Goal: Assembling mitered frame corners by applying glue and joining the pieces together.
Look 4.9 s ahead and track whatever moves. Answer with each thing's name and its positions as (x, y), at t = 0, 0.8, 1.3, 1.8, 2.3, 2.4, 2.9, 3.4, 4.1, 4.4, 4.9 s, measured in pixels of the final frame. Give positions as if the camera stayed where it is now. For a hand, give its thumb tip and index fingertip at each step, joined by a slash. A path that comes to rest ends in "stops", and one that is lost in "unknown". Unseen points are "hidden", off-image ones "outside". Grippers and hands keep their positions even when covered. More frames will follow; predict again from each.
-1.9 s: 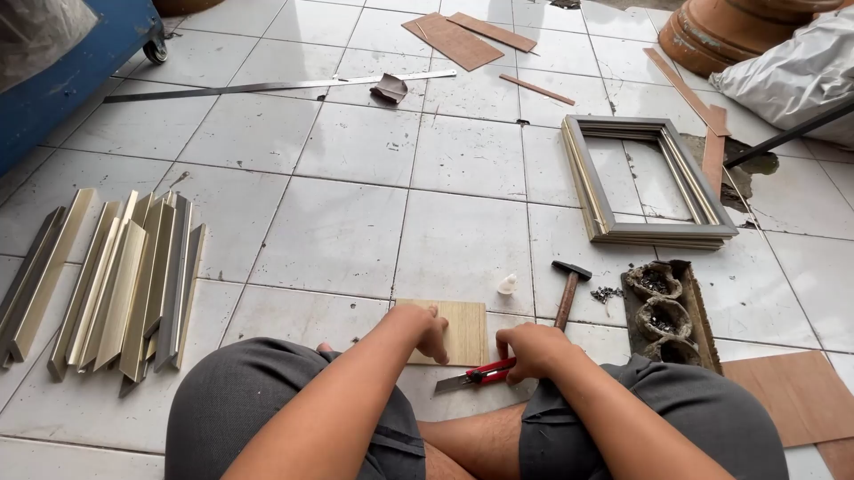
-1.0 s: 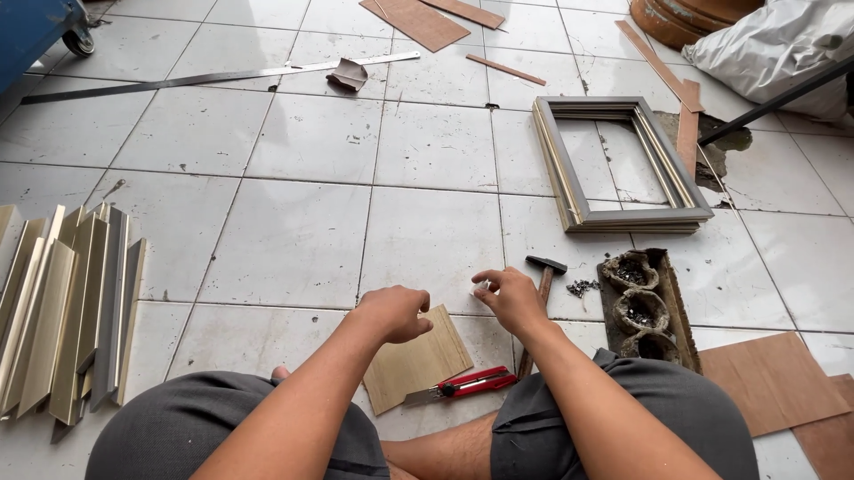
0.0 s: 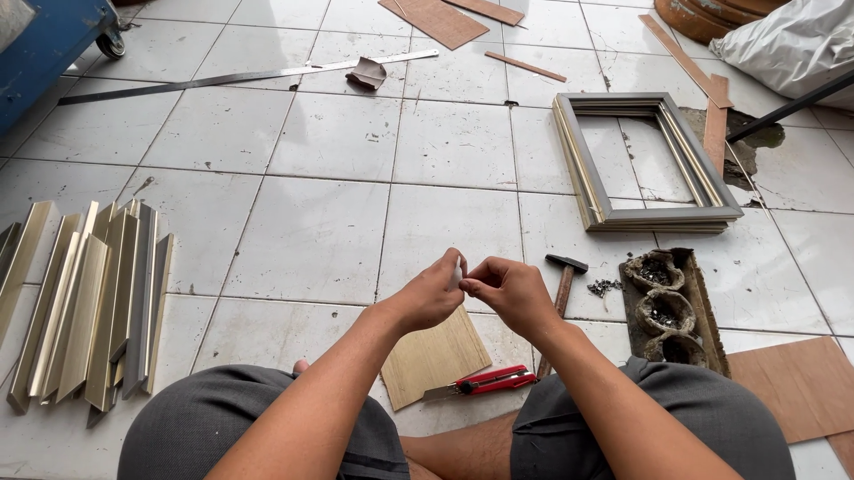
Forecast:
small white glue bottle: (459, 273) hidden hidden (459, 262) (462, 271) (464, 272) (542, 288) (544, 303) stops
left hand: (457, 286)/(458, 281) (469, 324)/(453, 315) (477, 314)/(467, 306) (457, 279)/(465, 260) (450, 288)/(459, 250) (453, 294)/(462, 246) (464, 286)/(459, 245) (466, 270)/(472, 258) (162, 278)/(168, 299) (135, 345)/(130, 340) (152, 327)/(148, 317)
right hand: (466, 285)/(467, 281) (462, 295)/(497, 293) (463, 286)/(504, 284) (479, 253)/(485, 249) (459, 281)/(465, 267) (461, 279)/(468, 269) (539, 295)/(537, 282) (564, 246)/(571, 228) (468, 319)/(469, 336) unknown

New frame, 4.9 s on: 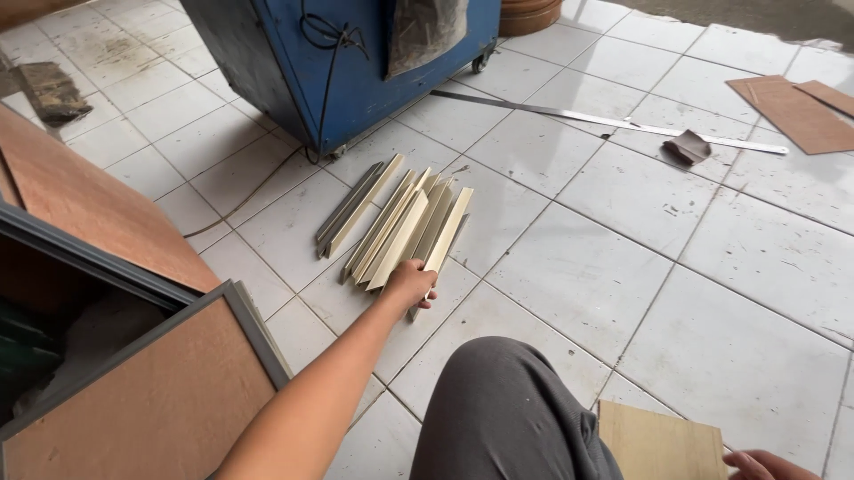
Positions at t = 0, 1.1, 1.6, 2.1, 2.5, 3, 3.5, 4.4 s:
long gold mitered frame strip: (444, 245) (757, 364) (725, 344) (748, 366) (758, 358) (686, 333) (651, 336) (642, 342)
left hand: (436, 283)/(430, 273) (788, 375)/(793, 371) (767, 356)/(786, 352) (785, 372)/(795, 365) (795, 367)/(792, 369) (767, 350)/(712, 361) (718, 345)/(688, 327) (598, 221)/(569, 259)

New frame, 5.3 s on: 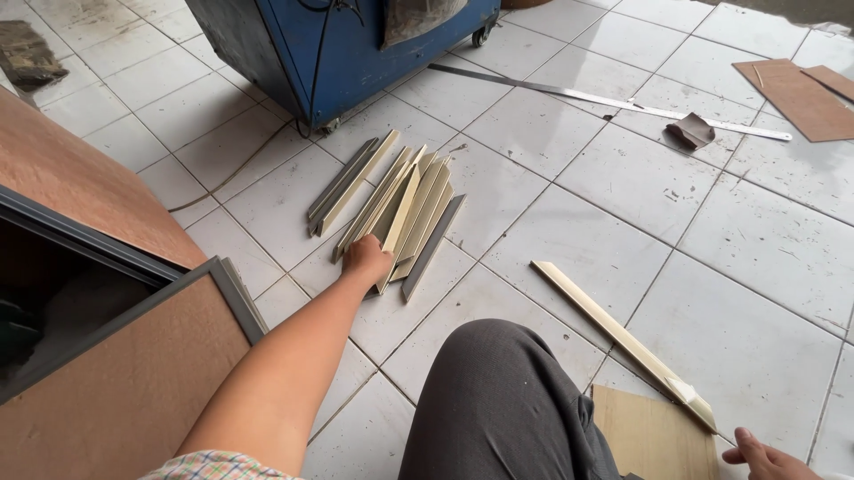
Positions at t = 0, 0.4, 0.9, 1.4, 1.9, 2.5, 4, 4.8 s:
short gold mitered frame strip: (399, 220) (719, 281) (760, 303) (726, 245) (734, 255) (735, 253) (717, 285) (715, 285)
left hand: (385, 255)/(378, 254) (649, 260)/(641, 268) (720, 255)/(698, 261) (766, 295)/(744, 283) (766, 311)/(743, 298) (764, 314)/(742, 298) (730, 318)/(701, 308) (731, 321)/(705, 314)
right hand: (736, 427)/(728, 464) (850, 442)/(818, 443) outside (786, 357)/(774, 331) (758, 369)/(777, 344) (752, 384)/(746, 350) (728, 372)/(738, 342) (720, 364)/(727, 360)

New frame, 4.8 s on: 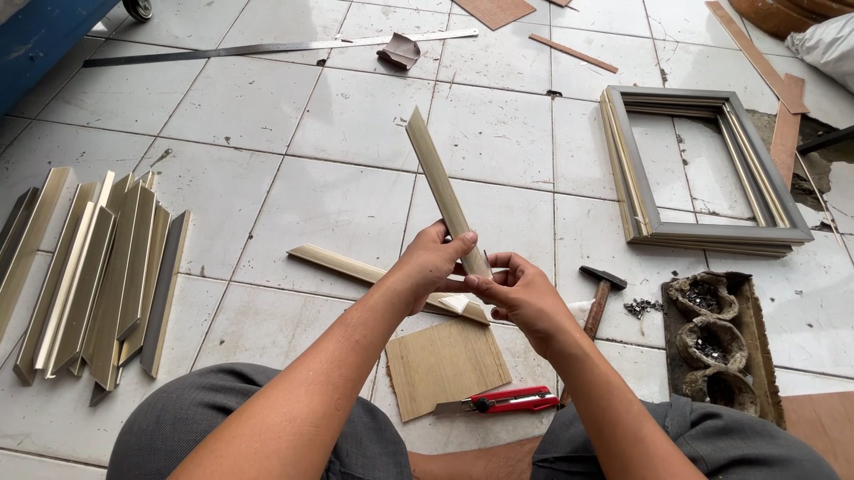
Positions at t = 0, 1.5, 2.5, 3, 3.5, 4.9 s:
square plywood board: (447, 368) (447, 368) (423, 320) stops
long gold mitered frame strip: (390, 281) (389, 265) (402, 253) (399, 255) (389, 256) (385, 264)
short gold mitered frame strip: (448, 204) (494, 242) (491, 243) (491, 249) (493, 236) (486, 240)
left hand: (468, 233)/(460, 230) (451, 297)/(462, 280) (462, 331)/(470, 289) (449, 301)/(455, 284) (438, 289)/(449, 279) (456, 306)/(461, 293)
right hand: (466, 278)/(482, 266) (507, 300)/(509, 302) (496, 301)/(503, 299) (496, 303)/(498, 306) (501, 285)/(498, 286) (495, 301)/(494, 306)

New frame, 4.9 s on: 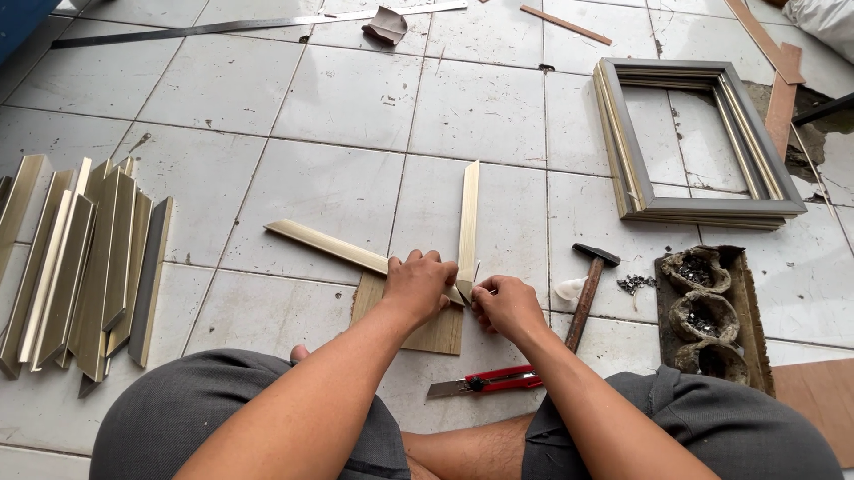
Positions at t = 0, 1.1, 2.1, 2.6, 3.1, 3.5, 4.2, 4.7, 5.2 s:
long gold mitered frame strip: (366, 260) (356, 275) stops
left hand: (440, 299)/(445, 286) (444, 302)/(445, 285) (444, 299)/(462, 275) (447, 300)/(465, 292) stops
right hand: (479, 294)/(478, 298) (472, 288)/(473, 298) (473, 287)/(471, 302) (475, 293)/(470, 308) (474, 302)/(470, 313) (474, 300)/(468, 309) (475, 306)/(472, 312) (521, 272)/(518, 278) (584, 302)/(587, 271)

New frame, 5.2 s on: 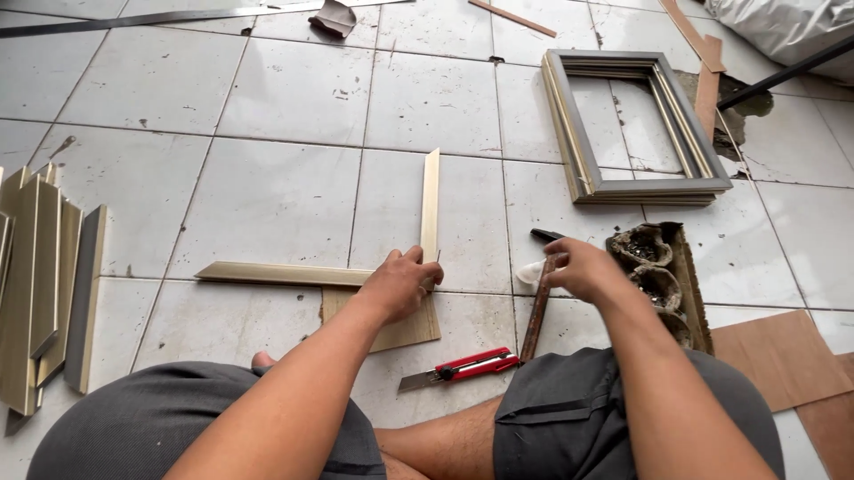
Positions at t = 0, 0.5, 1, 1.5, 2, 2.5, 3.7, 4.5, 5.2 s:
small white glue bottle: (531, 273) (519, 256) (455, 301) (444, 310) (446, 309) (444, 307) (444, 307) (495, 273) (493, 269)
right hand: (547, 285)/(548, 255) (511, 267)/(512, 260) (456, 316)/(466, 308) (452, 324)/(463, 320) (452, 322)/(462, 319) (454, 318)/(463, 321) (455, 318)/(462, 322) (492, 287)/(491, 268) (440, 298)/(446, 287)

